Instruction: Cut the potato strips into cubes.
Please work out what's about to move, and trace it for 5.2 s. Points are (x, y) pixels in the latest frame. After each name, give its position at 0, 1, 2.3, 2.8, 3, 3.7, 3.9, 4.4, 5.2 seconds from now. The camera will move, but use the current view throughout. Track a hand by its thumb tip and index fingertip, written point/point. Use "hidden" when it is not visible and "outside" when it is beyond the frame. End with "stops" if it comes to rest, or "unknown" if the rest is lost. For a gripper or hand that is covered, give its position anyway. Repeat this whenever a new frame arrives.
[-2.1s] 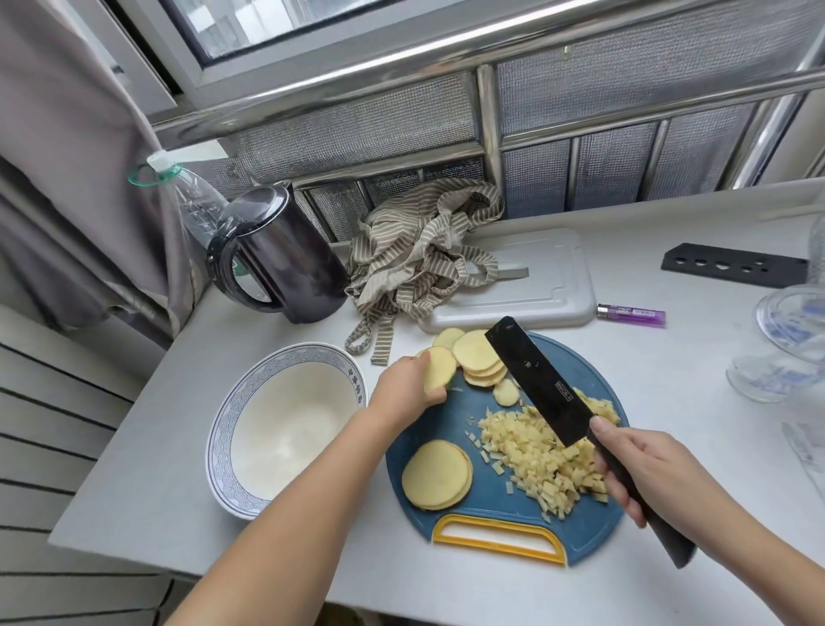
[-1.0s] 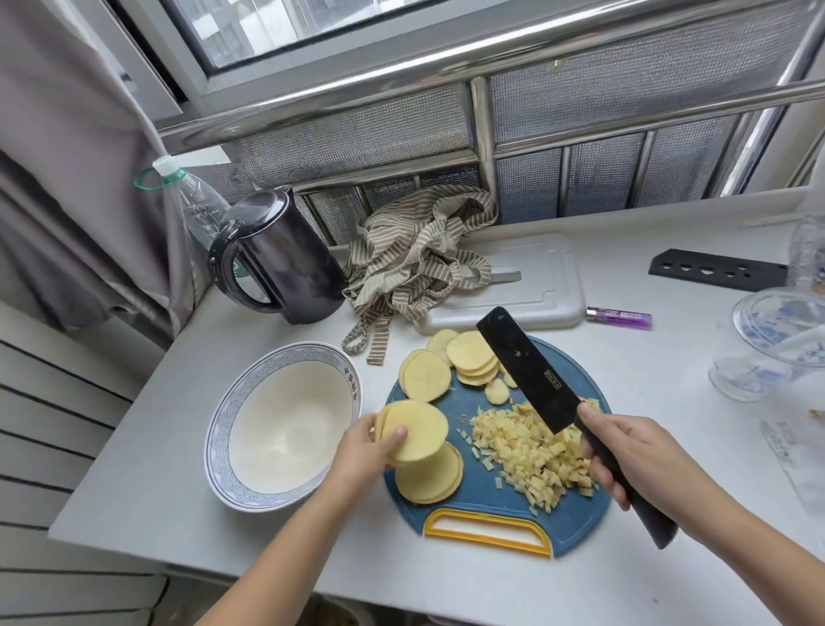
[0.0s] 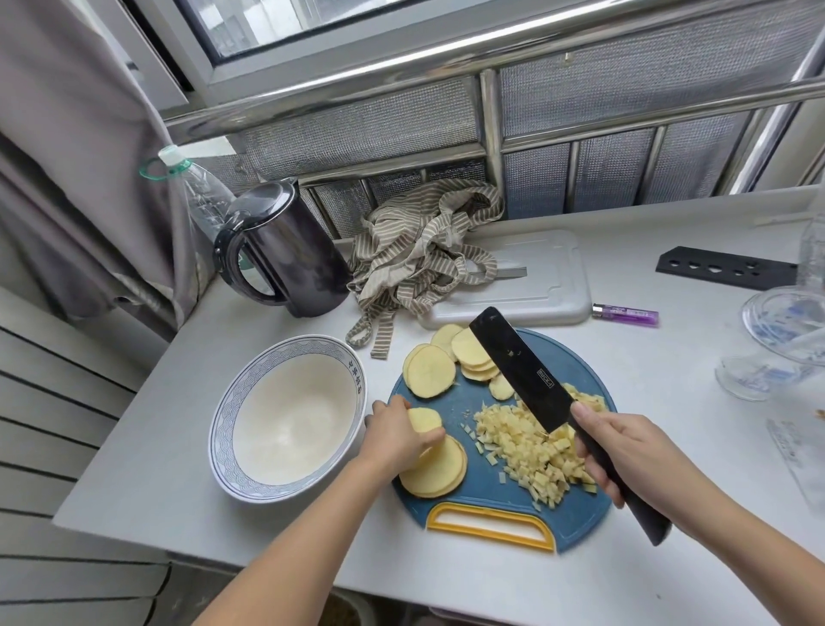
black kitchen knife: (548, 401) (542, 405) (479, 473) (475, 462) (481, 465) (461, 477) (461, 470) stops
stack of potato slices: (419, 427) (435, 460) (435, 468) (437, 465) (442, 469) (446, 470) stops
left hand: (444, 426)/(407, 402) (445, 472)/(431, 420) (459, 504)/(413, 457) (463, 470)/(409, 414) (460, 487)/(445, 447) (459, 492)/(446, 452) (460, 491)/(446, 453) (460, 491)/(449, 458) (458, 490)/(442, 459)
right hand: (567, 405)/(578, 458) (562, 406)/(573, 459) (483, 503)/(507, 522) (492, 492)/(519, 522) (498, 500)/(514, 518) (483, 532)/(499, 533) (494, 528)/(510, 543) (491, 511)/(502, 521) (482, 506)/(502, 536)

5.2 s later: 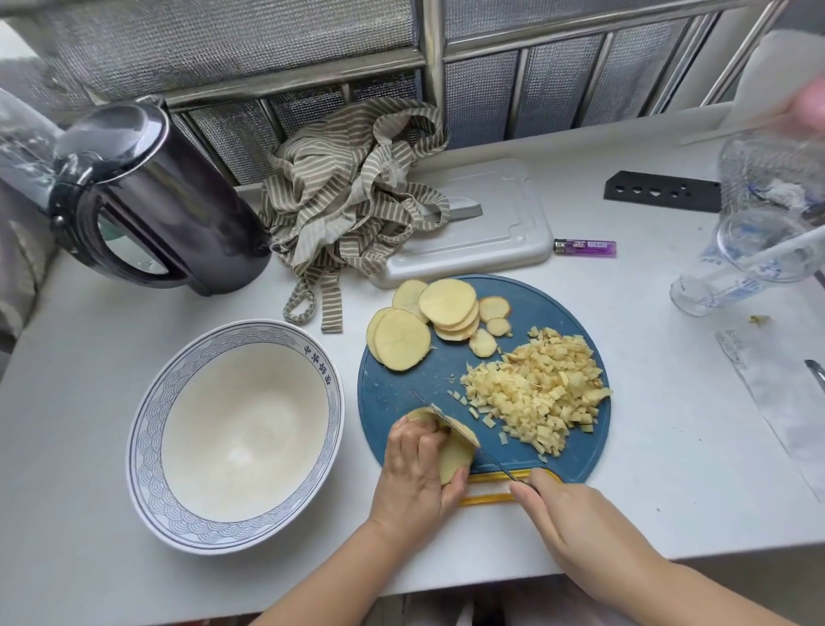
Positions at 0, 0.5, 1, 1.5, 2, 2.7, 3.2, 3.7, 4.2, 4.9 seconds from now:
black kitchen knife: (481, 450) (483, 460) (476, 452) (468, 441) (469, 439) (470, 455) (464, 452) (461, 454) (453, 440) (460, 458)
left hand: (464, 462)/(441, 434) (465, 463)/(442, 435) (466, 460)/(442, 436) (465, 464)/(444, 436) (457, 472)/(447, 433) (457, 474)/(442, 436) (456, 474)/(439, 441) (455, 473)/(441, 443) (457, 473)/(446, 437) (448, 484)/(442, 447)
right hand: (529, 493)/(534, 506) (547, 520)/(532, 514) (508, 482)/(517, 503) (483, 458)/(503, 492) (492, 450)/(517, 493) (499, 478)/(527, 518) (500, 485)/(500, 512) (491, 480)/(499, 499) (475, 456)/(495, 491) (495, 487)/(507, 524)

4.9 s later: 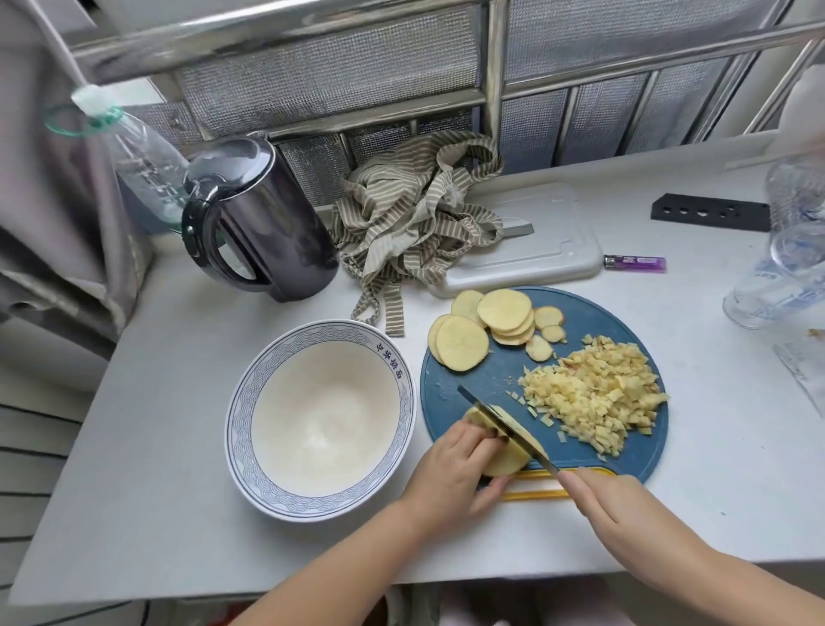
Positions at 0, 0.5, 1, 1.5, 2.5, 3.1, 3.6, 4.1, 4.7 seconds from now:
black kitchen knife: (526, 447) (526, 448) (526, 442) (508, 433) (524, 443) (526, 437) (599, 454) (632, 412) (555, 440)
left hand: (510, 475)/(503, 441) (508, 472)/(503, 445) (506, 467)/(503, 444) (507, 466)/(503, 442) (532, 430)/(526, 427) (530, 416)/(524, 408) (530, 406)/(530, 400) (530, 434)/(539, 389) (493, 435)/(480, 401)
right hand: (563, 470)/(573, 510) (565, 474)/(561, 505) (557, 456)/(574, 497) (533, 445)/(552, 483) (532, 447)/(562, 485) (552, 448)/(588, 484) (670, 488)/(694, 514) (675, 445)/(696, 488) (602, 464)/(613, 497)

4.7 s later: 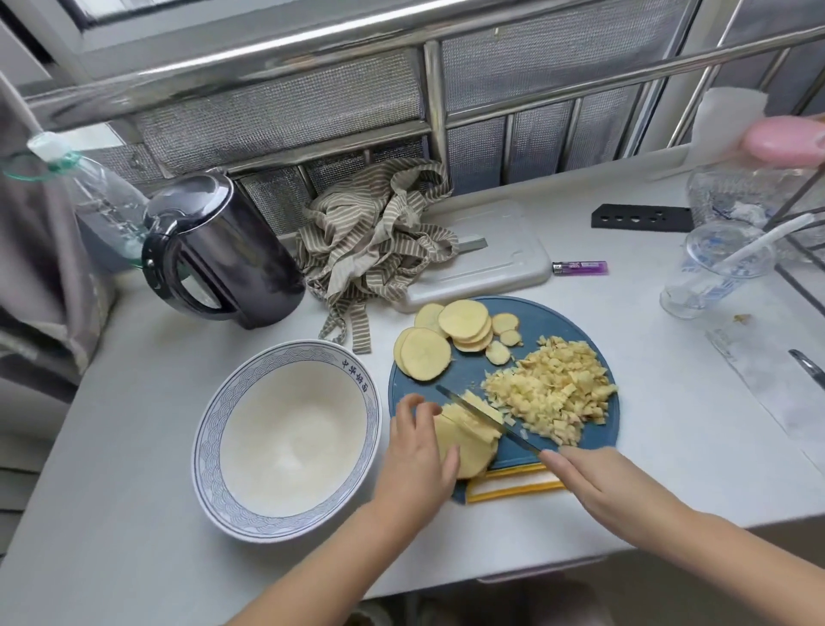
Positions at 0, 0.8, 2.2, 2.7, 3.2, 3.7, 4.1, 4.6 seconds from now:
black kitchen knife: (511, 435) (488, 452) (468, 444) (473, 436) (484, 444) (484, 453) (482, 456) (463, 449)
left hand: (456, 438)/(442, 407) (446, 445)/(447, 484) (453, 441)/(442, 478) (450, 442)/(441, 475) (446, 440)/(444, 474) (442, 447)/(449, 478) (439, 457)/(440, 471) (439, 452)/(442, 470)
right hand: (550, 451)/(569, 485) (523, 467)/(531, 495) (491, 451)/(525, 485) (493, 441)/(529, 471) (511, 455)/(552, 487) (517, 464)/(541, 498) (513, 469)/(527, 503) (480, 454)/(511, 485)

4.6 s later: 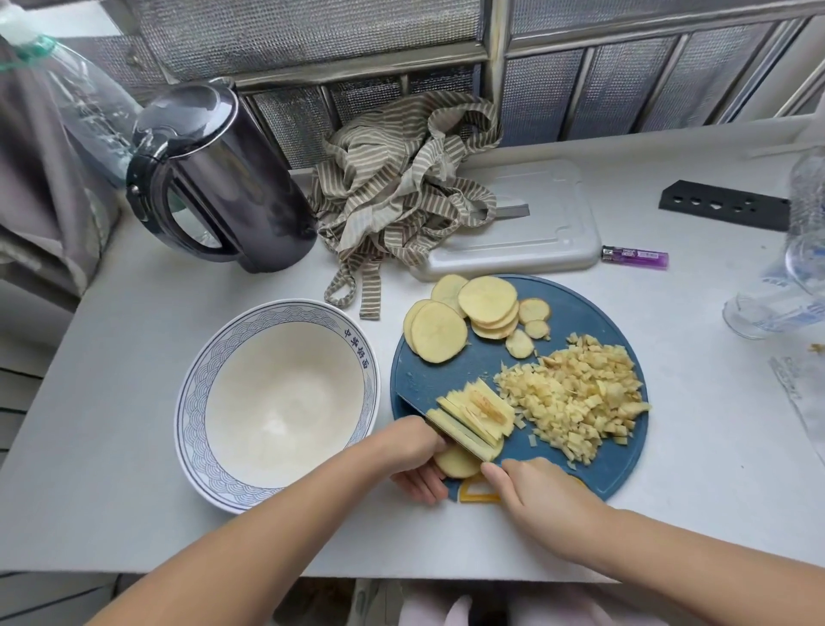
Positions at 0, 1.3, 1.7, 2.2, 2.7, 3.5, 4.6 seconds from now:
black kitchen knife: (464, 449) (475, 464) (470, 465) (455, 446) (478, 436) (472, 464) (473, 464)
right hand: (482, 459)/(510, 497) (500, 474)/(523, 518) (503, 487)/(504, 517) (475, 457)/(499, 497) (490, 432)/(523, 475) (504, 484)/(540, 518) (513, 494)/(508, 514)

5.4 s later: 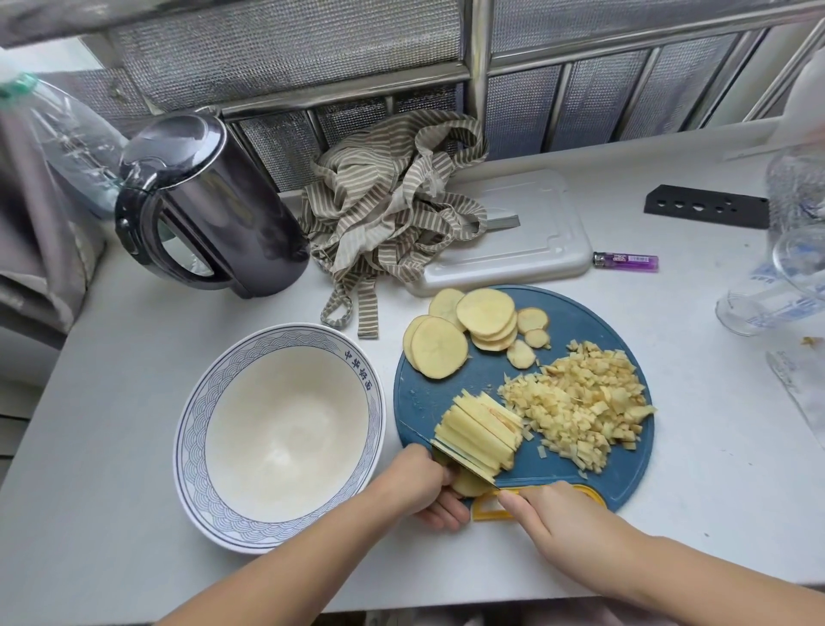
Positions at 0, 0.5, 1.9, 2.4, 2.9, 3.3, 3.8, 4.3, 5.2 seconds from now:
left hand: (448, 477)/(446, 476) (454, 470)/(458, 490) (450, 459)/(454, 493) (451, 470)/(457, 492) (450, 469)/(456, 491) (447, 468)/(456, 484) (448, 467)/(455, 478) (448, 469)/(453, 478) (454, 465)/(452, 484)
right hand: (516, 497)/(526, 524) (492, 470)/(536, 510) (501, 476)/(543, 519) (516, 511)/(548, 541) (519, 508)/(531, 534) (518, 512)/(528, 533) (505, 503)/(530, 527) (495, 494)/(534, 525) (496, 462)/(531, 521)

